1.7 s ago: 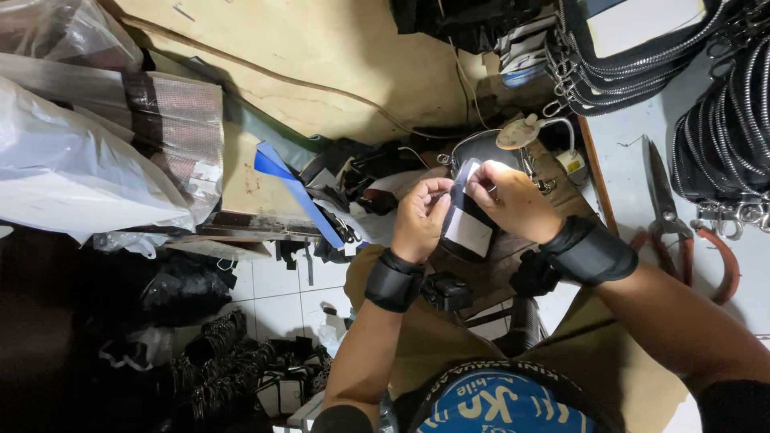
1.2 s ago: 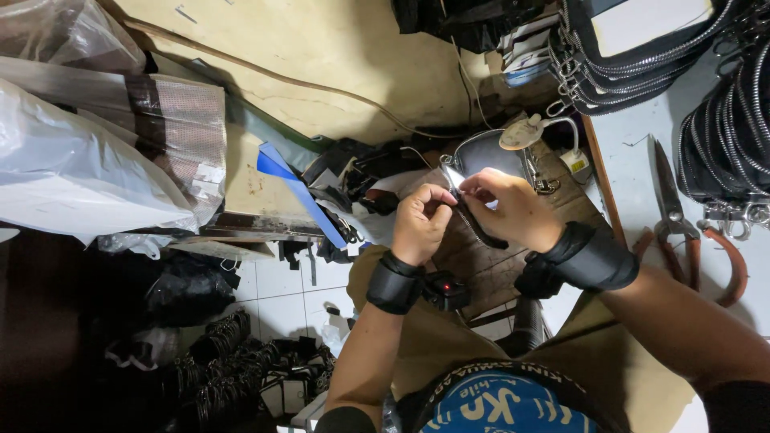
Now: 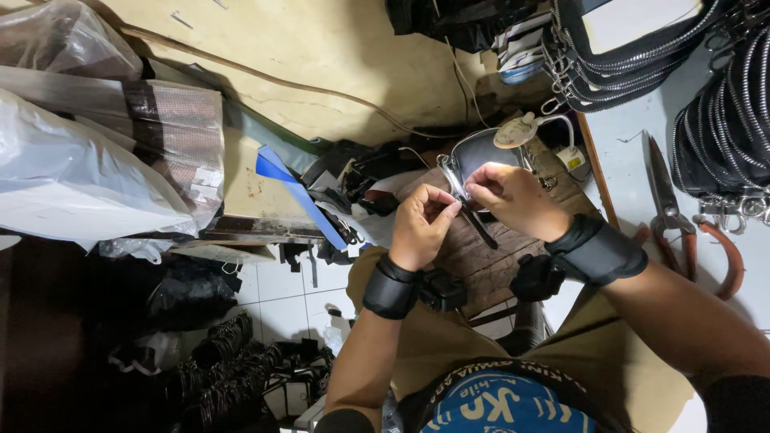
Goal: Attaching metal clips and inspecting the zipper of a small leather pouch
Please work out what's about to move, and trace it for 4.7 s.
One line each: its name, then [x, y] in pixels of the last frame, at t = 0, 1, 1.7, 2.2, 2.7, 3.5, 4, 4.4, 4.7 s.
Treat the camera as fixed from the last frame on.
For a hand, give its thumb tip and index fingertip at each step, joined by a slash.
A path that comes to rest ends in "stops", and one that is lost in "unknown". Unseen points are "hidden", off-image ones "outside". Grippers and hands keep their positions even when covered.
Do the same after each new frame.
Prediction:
black leather zipper pouch panel with white backing: [467, 204] [467, 210] [456, 196] [455, 191] [460, 180] [459, 174] [456, 179] [452, 168] [461, 164]
left hand: [456, 206]/[452, 204] [459, 210]/[448, 204] [441, 197]/[430, 192] [443, 198]/[428, 195] [445, 200]/[429, 198] [441, 195]/[428, 195] [450, 189]/[438, 195] [442, 193]/[438, 199] [446, 192]/[445, 196]
right hand: [472, 192]/[468, 191] [470, 197]/[468, 196] [467, 202]/[465, 195] [470, 195]/[471, 194] [464, 204]/[462, 201] [461, 204]/[463, 195] [465, 196]/[475, 206] [470, 193]/[475, 193] [469, 200]/[476, 193]

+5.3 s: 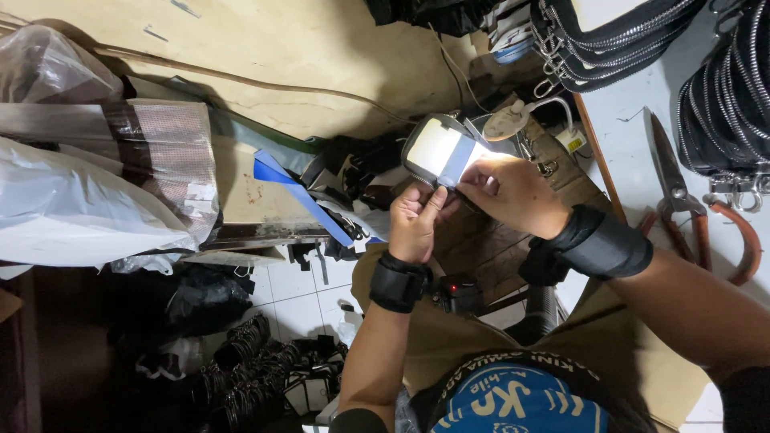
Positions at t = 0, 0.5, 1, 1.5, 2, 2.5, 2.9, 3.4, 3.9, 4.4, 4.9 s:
black leather zipper pouch panel with white backing: [457, 160] [458, 185] [459, 186] [453, 185] [462, 196] [461, 210] [456, 212] [455, 215] [463, 187] [461, 207] [462, 219]
left hand: [441, 186]/[441, 189] [444, 185]/[451, 202] [452, 185]/[456, 201] [434, 182]/[444, 196] [423, 174]/[429, 183] [433, 189]/[423, 177] [430, 186]/[427, 181] [430, 185]/[434, 183] [437, 183]/[436, 172] [434, 184]/[430, 173] [444, 189]/[447, 184]
right hand: [467, 191]/[467, 185] [468, 190]/[463, 187] [468, 191]/[468, 190] [467, 192]/[465, 188] [471, 186]/[465, 174] [476, 164]/[468, 161] [467, 179]/[467, 160] [463, 187]/[463, 174] [458, 203]/[453, 175] [459, 184]/[470, 154] [458, 187]/[452, 177]

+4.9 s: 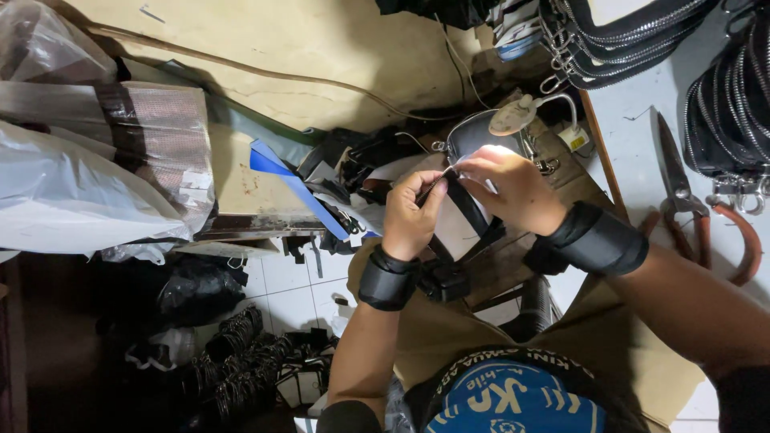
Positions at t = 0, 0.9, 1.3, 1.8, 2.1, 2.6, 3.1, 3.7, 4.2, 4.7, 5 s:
right hand: [461, 181]/[456, 171] [468, 187]/[475, 182] [472, 179]/[470, 171] [472, 182]/[473, 177] [469, 186]/[469, 180] [474, 170]/[474, 174] [467, 183]/[459, 175] [467, 181]/[471, 183] [466, 187]/[467, 176] [464, 184]/[463, 180] [464, 185]/[466, 182]

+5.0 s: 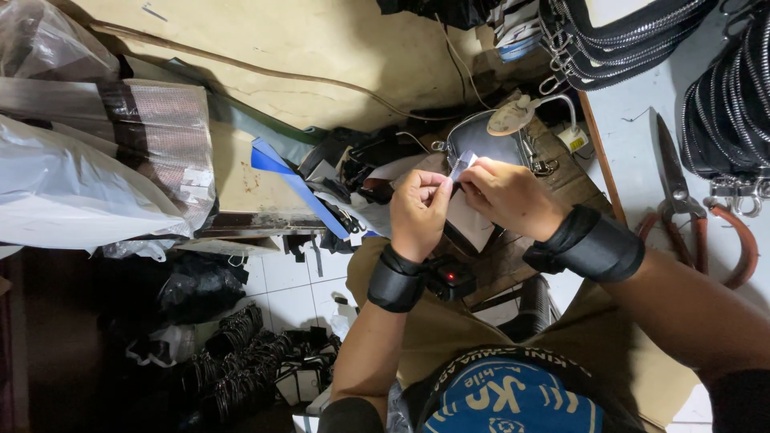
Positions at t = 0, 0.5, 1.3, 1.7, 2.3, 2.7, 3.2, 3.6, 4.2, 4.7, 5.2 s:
black leather zipper pouch panel with white backing: [470, 210] [469, 211] [475, 209] [471, 205] [472, 207] [470, 200] [470, 197] [470, 200] [443, 196] [483, 211] [528, 223]
left hand: [446, 183]/[445, 185] [449, 180]/[446, 184] [452, 181]/[449, 184] [445, 179]/[441, 183] [452, 181]/[446, 185] [447, 182]/[442, 183] [453, 184]/[450, 183] [446, 184]/[441, 184] [416, 185]/[411, 183] [435, 197]/[432, 187] [495, 190]/[496, 186]
right hand: [465, 184]/[467, 182] [466, 185]/[469, 181] [465, 182]/[468, 177] [468, 180]/[468, 177] [467, 186]/[472, 183] [474, 183]/[470, 178] [467, 185]/[466, 181] [469, 177]/[472, 174] [453, 237]/[434, 184] [507, 187]/[506, 173] [546, 200]/[551, 172]

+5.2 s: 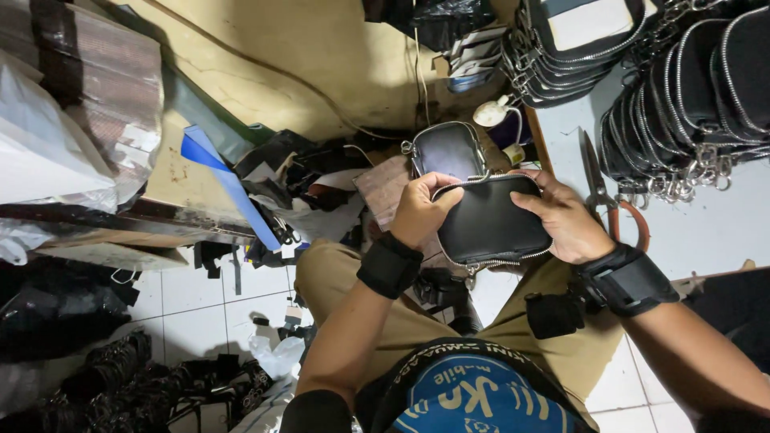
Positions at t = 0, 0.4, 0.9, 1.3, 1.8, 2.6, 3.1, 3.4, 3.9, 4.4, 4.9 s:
black leather zipper pouch panel with white backing: [493, 220] [484, 213] [474, 202] [473, 198] [478, 188] [480, 186] [480, 186] [481, 187] [448, 174] [437, 172] [432, 175]
large scissors with orange handles: [599, 198] [599, 198] [597, 193] [600, 201] [548, 213] [513, 211] [511, 209] [513, 209] [613, 175] [618, 174] [622, 172]
left hand: [463, 189]/[462, 186] [447, 186]/[449, 200] [438, 187]/[441, 174] [438, 179]/[444, 177] [437, 173]/[441, 171] [443, 175]/[449, 173] [441, 176]/[447, 174] [441, 176]/[446, 174] [405, 170]/[412, 167] [393, 169]/[400, 167] [389, 173]/[395, 168]
right hand: [512, 196]/[513, 173] [544, 208]/[543, 180] [594, 212]/[613, 190] [598, 232]/[609, 175] [558, 237]/[552, 203] [528, 238]/[522, 190] [527, 236]/[521, 188] [528, 235]/[527, 186] [613, 195]/[633, 169] [623, 200]/[638, 162] [560, 203]/[553, 164]

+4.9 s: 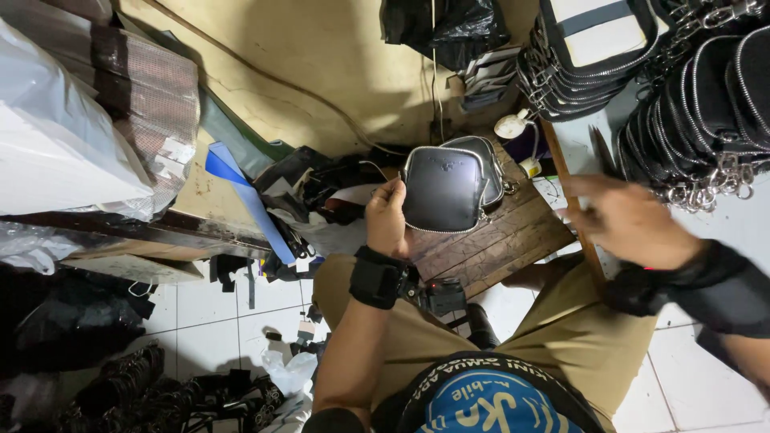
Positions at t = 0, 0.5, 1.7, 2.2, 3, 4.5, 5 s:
black leather zipper pouch panel with white backing: [442, 189] [433, 206] [448, 213] [453, 221] [443, 225] [442, 227] [436, 223]
left hand: [399, 187]/[404, 183] [383, 200]/[386, 197] [427, 183]/[428, 197] [437, 185]/[432, 203] [426, 190]/[423, 207] [420, 192]/[419, 208] [404, 193]/[403, 207]
right hand: [569, 215]/[561, 178] [465, 194]/[459, 182] [461, 180]/[460, 179] [457, 187]/[456, 184] [455, 190]/[456, 185] [454, 190]/[454, 188] [467, 170]/[467, 178]

